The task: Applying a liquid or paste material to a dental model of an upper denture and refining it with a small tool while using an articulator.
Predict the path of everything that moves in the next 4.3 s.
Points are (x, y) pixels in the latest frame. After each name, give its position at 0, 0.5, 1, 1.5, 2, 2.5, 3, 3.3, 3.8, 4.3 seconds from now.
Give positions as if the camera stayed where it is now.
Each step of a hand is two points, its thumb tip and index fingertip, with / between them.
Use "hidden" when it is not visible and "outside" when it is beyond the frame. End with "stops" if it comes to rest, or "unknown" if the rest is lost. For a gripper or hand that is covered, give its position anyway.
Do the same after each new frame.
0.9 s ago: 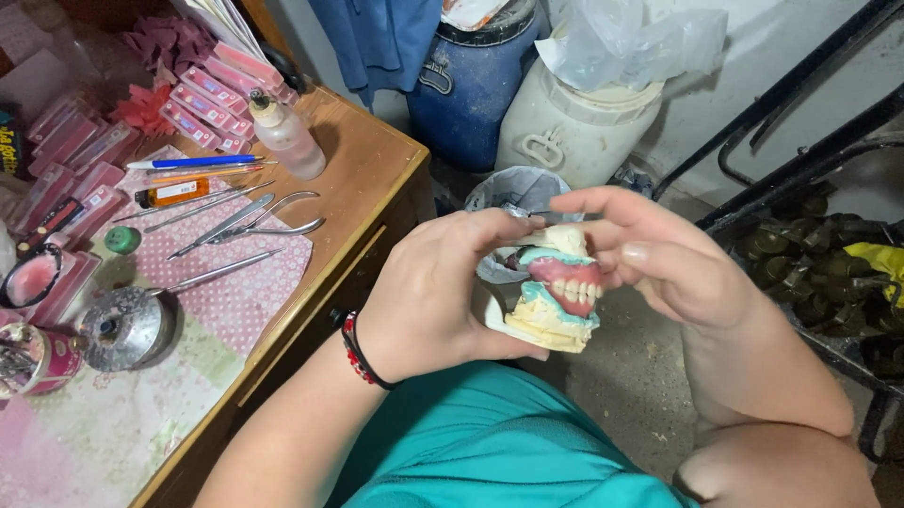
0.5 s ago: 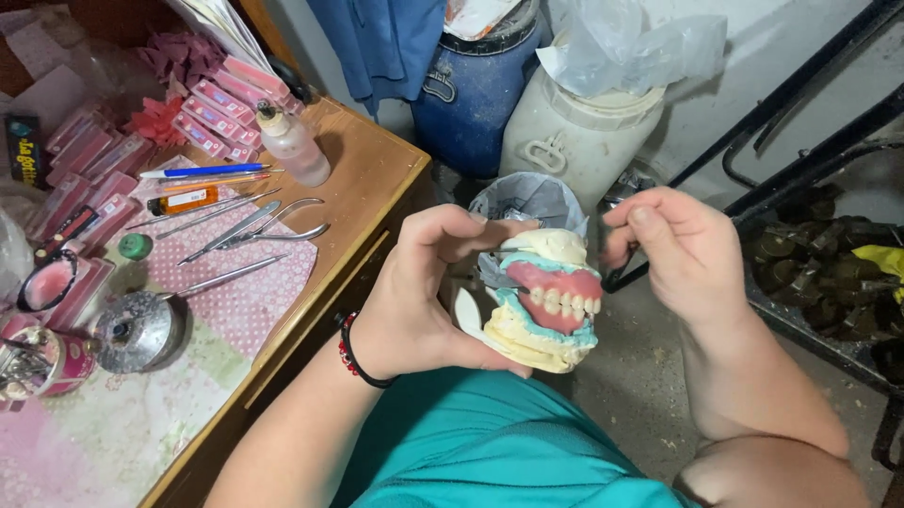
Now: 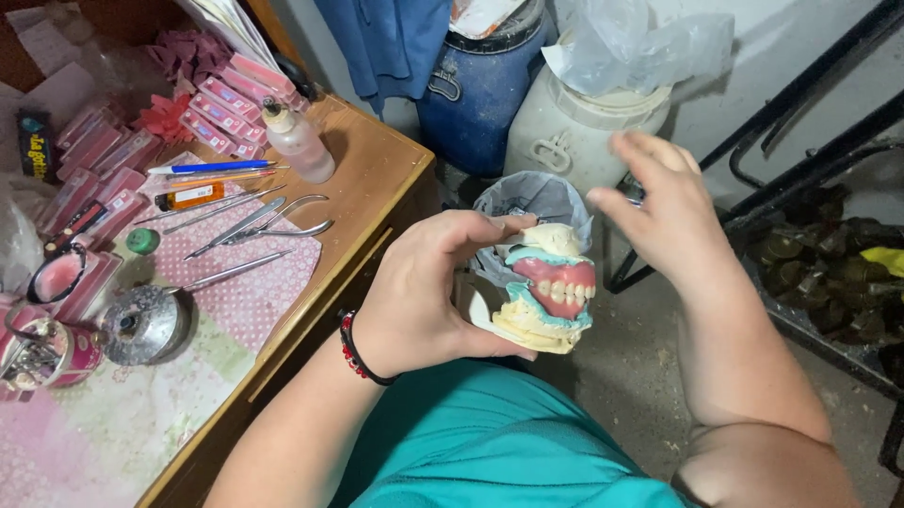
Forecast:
denture model on articulator: (542, 289) (476, 281) (293, 283) (262, 278) (272, 281) (273, 282) (264, 284) (293, 275) (525, 266) outside
translucent plastic torch bottle: (298, 144) (298, 144) (298, 144) (341, 232) (347, 250) (368, 248) (305, 136) (253, 168) stops
left hand: (538, 364)/(496, 237) (484, 347)/(444, 230) (327, 339)/(229, 252) (295, 336)/(204, 239) (303, 338)/(221, 233) (297, 342)/(219, 242) (284, 331)/(179, 264) (306, 332)/(197, 255) (495, 332)/(441, 254) (526, 305)/(526, 235)
right hand: (592, 191)/(615, 135) (540, 220)/(532, 144) (301, 168)/(307, 84) (361, 281)/(321, 205) (375, 292)/(338, 223) (398, 284)/(365, 223) (311, 155)/(302, 114) (380, 174)/(348, 143) (547, 342)/(537, 202) outside

